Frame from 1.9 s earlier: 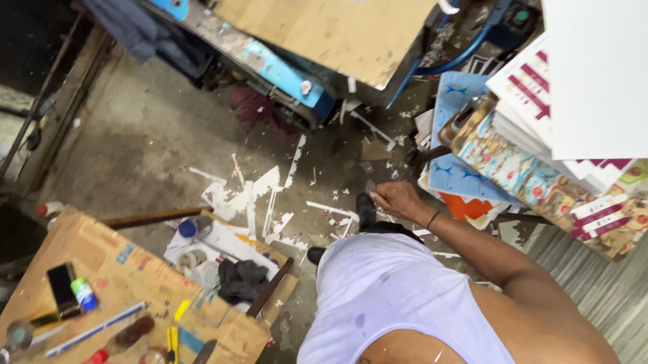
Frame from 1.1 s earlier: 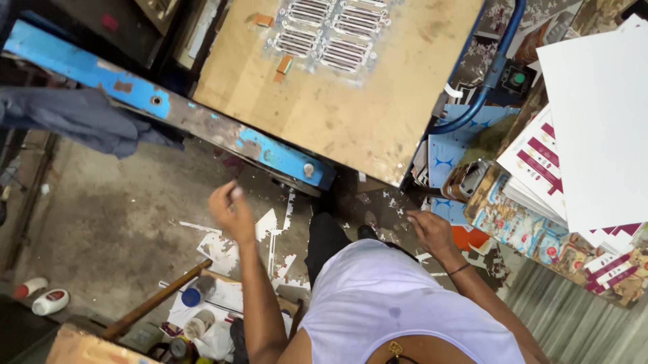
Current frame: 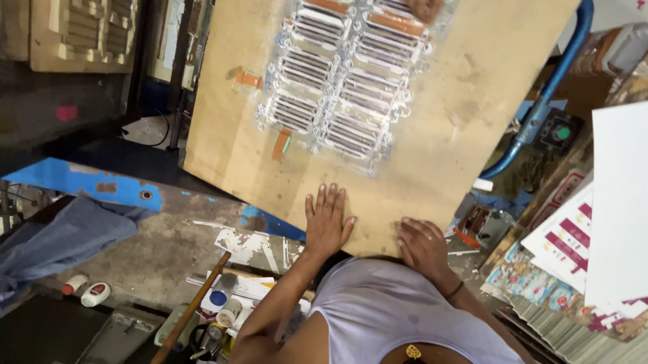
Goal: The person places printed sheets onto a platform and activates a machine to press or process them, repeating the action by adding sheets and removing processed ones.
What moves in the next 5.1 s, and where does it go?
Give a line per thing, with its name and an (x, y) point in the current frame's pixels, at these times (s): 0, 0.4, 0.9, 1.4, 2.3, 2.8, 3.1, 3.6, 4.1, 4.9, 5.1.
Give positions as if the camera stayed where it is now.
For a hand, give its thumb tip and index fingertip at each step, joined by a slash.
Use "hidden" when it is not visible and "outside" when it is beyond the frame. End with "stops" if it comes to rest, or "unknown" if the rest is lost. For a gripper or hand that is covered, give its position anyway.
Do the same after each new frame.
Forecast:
left hand: (353, 217)/(342, 188) (372, 42)/(362, 16) (366, 13)/(365, 12) (371, 8)/(371, 2) (377, 34)/(382, 31) (459, 149)/(455, 140) (322, 139)/(321, 133) (265, 190)/(254, 181) (262, 185)/(249, 175) (402, 255)/(405, 231) (444, 290)/(455, 280)
right hand: (400, 237)/(398, 225) (398, 236)/(396, 231) (400, 237)/(395, 229) (396, 236)/(395, 229) (400, 236)/(396, 228) (400, 242)/(397, 235) (426, 178)/(425, 143) (374, 81)/(365, 39) (392, 74)/(393, 30) (505, 262)/(505, 264) (544, 255)/(588, 233)

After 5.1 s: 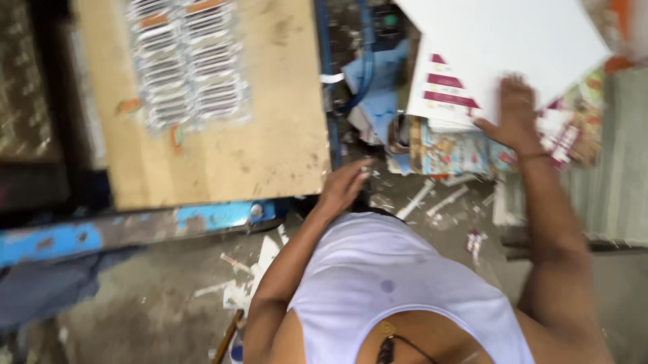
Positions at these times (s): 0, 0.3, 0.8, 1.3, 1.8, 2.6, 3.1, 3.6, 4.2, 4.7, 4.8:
maroon and white printed sheet: (506, 40) (516, 33) (526, 39) (538, 12) (549, 1) (456, 73) outside (233, 12) (435, 60) stops
maroon and white printed sheet: (443, 91) (443, 91) (443, 91) (443, 91) (443, 91) (443, 91) (443, 91) (443, 91) (527, 87) (531, 75) (528, 73)
left hand: (364, 174)/(369, 160) (385, 168)/(391, 155) (392, 167)/(396, 158) (386, 161)/(391, 151) (391, 156)/(393, 138) (399, 98)/(400, 75) (200, 69)/(195, 56) (172, 84)/(168, 75) (384, 166)/(383, 134) (436, 157)/(438, 123) (431, 153)/(436, 124)
right hand: (473, 126)/(497, 85) (499, 147)/(501, 120) (531, 124)/(525, 115) (552, 114)/(546, 96) outside (450, 166)/(454, 150) (332, 76)/(332, 61) (320, 111)/(318, 102) (506, 188)/(533, 154) (527, 177)/(552, 146) (523, 177)/(548, 144)

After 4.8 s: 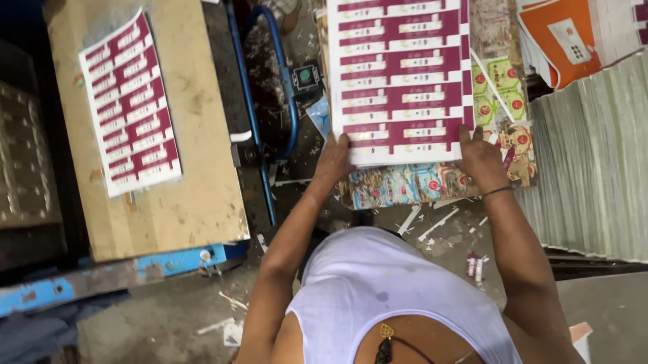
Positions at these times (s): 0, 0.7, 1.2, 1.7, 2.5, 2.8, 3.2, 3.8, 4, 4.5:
maroon and white printed sheet: (130, 106) (130, 106) (154, 114) (167, 110) (88, 145) (88, 145) (88, 145) (88, 145) (88, 145) hidden
maroon and white printed sheet: (400, 71) (364, 80) (364, 80) (364, 80) (364, 80) (364, 80) (404, 115) (384, 153) (327, 235) (119, 112)
left hand: (354, 167)/(347, 139) (281, 219)/(287, 199) (207, 151)/(196, 137) (207, 168)/(198, 150) (70, 223)/(60, 206) (290, 133)/(298, 117) (329, 125)/(345, 123) (367, 205)/(380, 186) (262, 254)/(265, 235) (148, 175)/(141, 165)
right hand: (454, 164)/(464, 126) (411, 164)/(409, 164) (325, 170)/(334, 172) (320, 96)/(326, 78) (404, 153)/(406, 149) unknown

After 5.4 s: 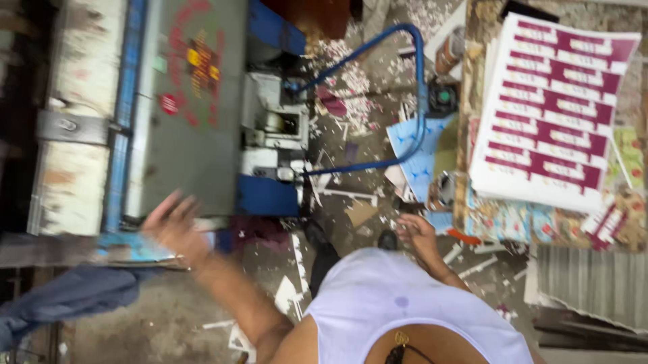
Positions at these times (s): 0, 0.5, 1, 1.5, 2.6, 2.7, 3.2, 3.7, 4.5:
maroon and white printed sheet: (552, 111) (559, 123) (578, 165) (542, 131) (571, 131) (578, 125) (635, 134) (395, 59) (228, 79)
left hand: (173, 214)/(170, 206) (476, 182)/(461, 161) (517, 217)/(545, 194) (464, 180)/(480, 165) (438, 173)/(431, 167) (453, 171)/(447, 163) (523, 193)/(556, 184) (305, 162)/(304, 139) (190, 119)/(180, 109)
right hand: (411, 225)/(406, 217) (532, 201)/(563, 184) (508, 214)/(527, 201) (548, 178)/(594, 168) (520, 235)/(524, 250) (517, 237)/(514, 249) (524, 228)/(562, 210) (428, 159)/(433, 138) (475, 127)/(472, 120)

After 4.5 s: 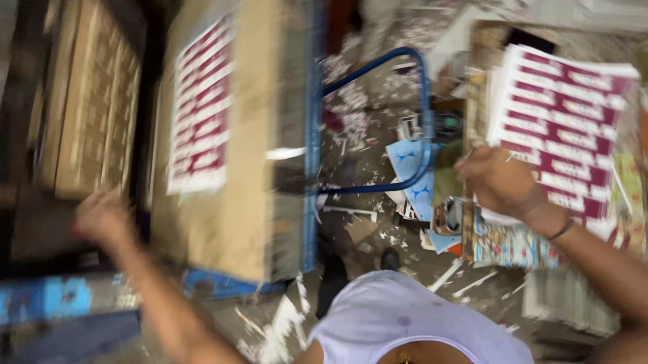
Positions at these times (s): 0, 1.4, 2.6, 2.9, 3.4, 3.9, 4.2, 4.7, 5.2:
maroon and white printed sheet: (562, 131) (604, 181) (397, 91) (514, 112) (517, 127) (459, 161) (338, 105) (221, 89) hidden
left hand: (163, 153)/(152, 143) (524, 238)/(561, 219) (306, 210)/(308, 195) (431, 192)/(433, 180) (427, 193)/(425, 188) (459, 277)/(488, 257) (296, 219)/(299, 205) (177, 159)/(175, 154) (20, 290)/(20, 273)
right hand: (469, 171)/(466, 165) (521, 215)/(546, 196) (492, 168)/(488, 164) (573, 225)/(577, 207) (527, 261)/(531, 254) (483, 229)/(500, 212) (412, 189)/(401, 172) (280, 156)/(265, 144) (412, 223)/(404, 213)

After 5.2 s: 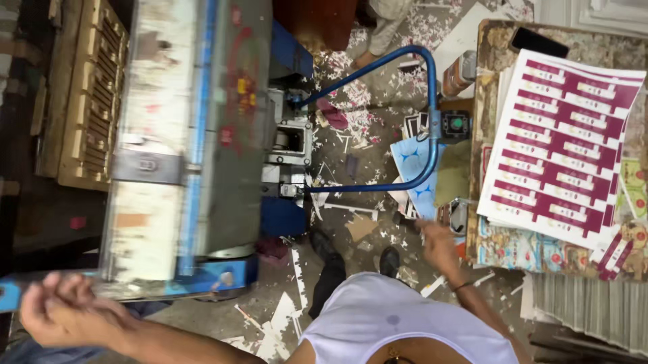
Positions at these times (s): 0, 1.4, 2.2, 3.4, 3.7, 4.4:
maroon and white printed sheet: (562, 147) (494, 158) (200, 133) (200, 133) (200, 133) hidden
maroon and white printed sheet: hidden (587, 248) (587, 248) outside outside (242, 122)
left hand: (59, 286)/(59, 271) (378, 231)/(393, 208) (154, 200)/(153, 195) (531, 196)/(525, 164) (513, 283)/(552, 274) (223, 176)/(220, 169)
right hand: (424, 234)/(417, 223) (490, 231)/(547, 211) (372, 188)/(372, 184) (527, 235)/(551, 212) (556, 249)/(584, 237) (323, 176)/(310, 162)

